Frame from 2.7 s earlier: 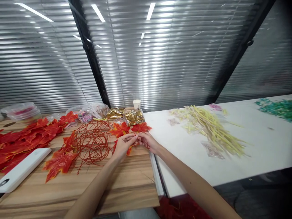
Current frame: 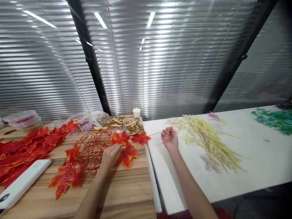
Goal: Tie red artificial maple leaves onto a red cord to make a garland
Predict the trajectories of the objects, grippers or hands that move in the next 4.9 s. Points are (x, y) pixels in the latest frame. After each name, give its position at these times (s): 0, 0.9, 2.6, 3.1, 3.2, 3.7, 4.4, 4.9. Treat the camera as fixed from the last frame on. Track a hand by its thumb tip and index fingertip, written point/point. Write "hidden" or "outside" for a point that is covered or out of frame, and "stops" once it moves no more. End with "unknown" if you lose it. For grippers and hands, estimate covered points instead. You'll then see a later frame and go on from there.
long tangled red cord: (94, 149) (85, 152) (90, 149) (88, 151) (90, 149) (89, 150) (85, 157) (90, 152)
large red maple leaf: (123, 156) (112, 170) stops
left hand: (123, 148)/(123, 147) (105, 141)/(102, 138) (60, 150)/(65, 155) (60, 148)/(66, 153) (60, 147)/(66, 152) (65, 148)/(68, 151) (119, 143)/(119, 147) (121, 141)/(115, 136)
right hand: (173, 127)/(172, 130) (176, 126)/(176, 129) (179, 128)/(173, 128) (184, 130)/(176, 130) (180, 130)/(176, 130) (172, 127)/(169, 127) (145, 146)/(143, 151) (132, 156)/(134, 163)

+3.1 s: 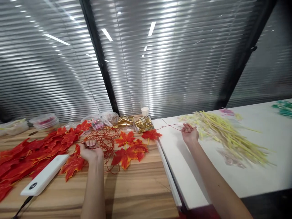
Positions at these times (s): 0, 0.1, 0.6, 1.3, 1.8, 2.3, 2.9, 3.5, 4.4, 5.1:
long tangled red cord: (104, 143) (106, 142) (105, 142) (103, 146) (107, 143) (105, 145) (103, 145) (105, 144) (110, 142) (108, 143)
small red maple leaf: (125, 139) (125, 139) (125, 139) (130, 137) (128, 135) (123, 133) (139, 134) (137, 137) (149, 140) (150, 141)
left hand: (80, 141)/(85, 145) (80, 140)/(85, 144) (83, 141)/(87, 143) (132, 136)/(132, 141) (132, 137)/(127, 133) (126, 135)/(126, 135) (139, 135)/(137, 134) (143, 138)/(140, 137) (150, 144)/(150, 139) (153, 144)/(153, 139)
right hand: (196, 124)/(188, 124) (193, 124)/(188, 124) (184, 121)/(181, 121) (159, 137)/(157, 143) (146, 148)/(147, 156) (146, 148)/(146, 152) (150, 142)/(148, 143) (152, 140)/(152, 143) (153, 141)/(154, 145) (154, 140)/(155, 145)

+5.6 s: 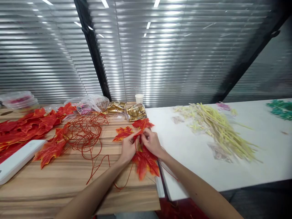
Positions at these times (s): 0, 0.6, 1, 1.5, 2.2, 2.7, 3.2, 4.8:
long tangled red cord: (85, 133) (87, 132) (83, 128) (83, 126) (80, 128) (83, 128) (84, 125) hidden
large red maple leaf: (146, 162) (146, 162) (146, 162) (146, 162) (146, 162) (146, 162) (146, 162) (165, 121)
small red maple leaf: (139, 133) (140, 132) (139, 129) (137, 120) (127, 121) (131, 120) (133, 121) (151, 118)
left hand: (142, 137)/(143, 131) (141, 137)/(142, 134) (140, 135)/(141, 132) (139, 132)/(139, 131) (135, 133)/(135, 131) (139, 134)/(139, 130) (139, 138)/(140, 133) unknown
right hand: (143, 134)/(143, 138) (142, 134)/(140, 137) (142, 133)/(141, 136) (139, 131)/(139, 135) (138, 132)/(135, 135) (143, 126)/(142, 127) (140, 129)/(138, 129) (171, 120)/(167, 120)

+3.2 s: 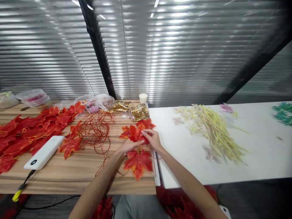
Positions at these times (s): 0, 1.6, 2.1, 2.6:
large red maple leaf: (138, 162) (166, 124) (172, 138) (175, 162)
small red maple leaf: (138, 133) (153, 129) (158, 160) (158, 160)
right hand: (143, 133)/(142, 132) (171, 123)/(168, 123) (184, 140)/(182, 138) (175, 162)/(170, 158)

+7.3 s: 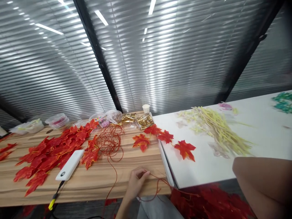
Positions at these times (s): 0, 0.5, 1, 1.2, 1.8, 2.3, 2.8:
orange-red maple leaf: (141, 142) (141, 142) (141, 142) (141, 142) (137, 143) (146, 135) (143, 138)
left hand: (150, 172)/(151, 178) (149, 171)/(150, 177) (145, 168)/(147, 176) (146, 169)/(146, 177) (145, 169)/(146, 178) (144, 147)/(147, 154) (148, 144)/(148, 149)

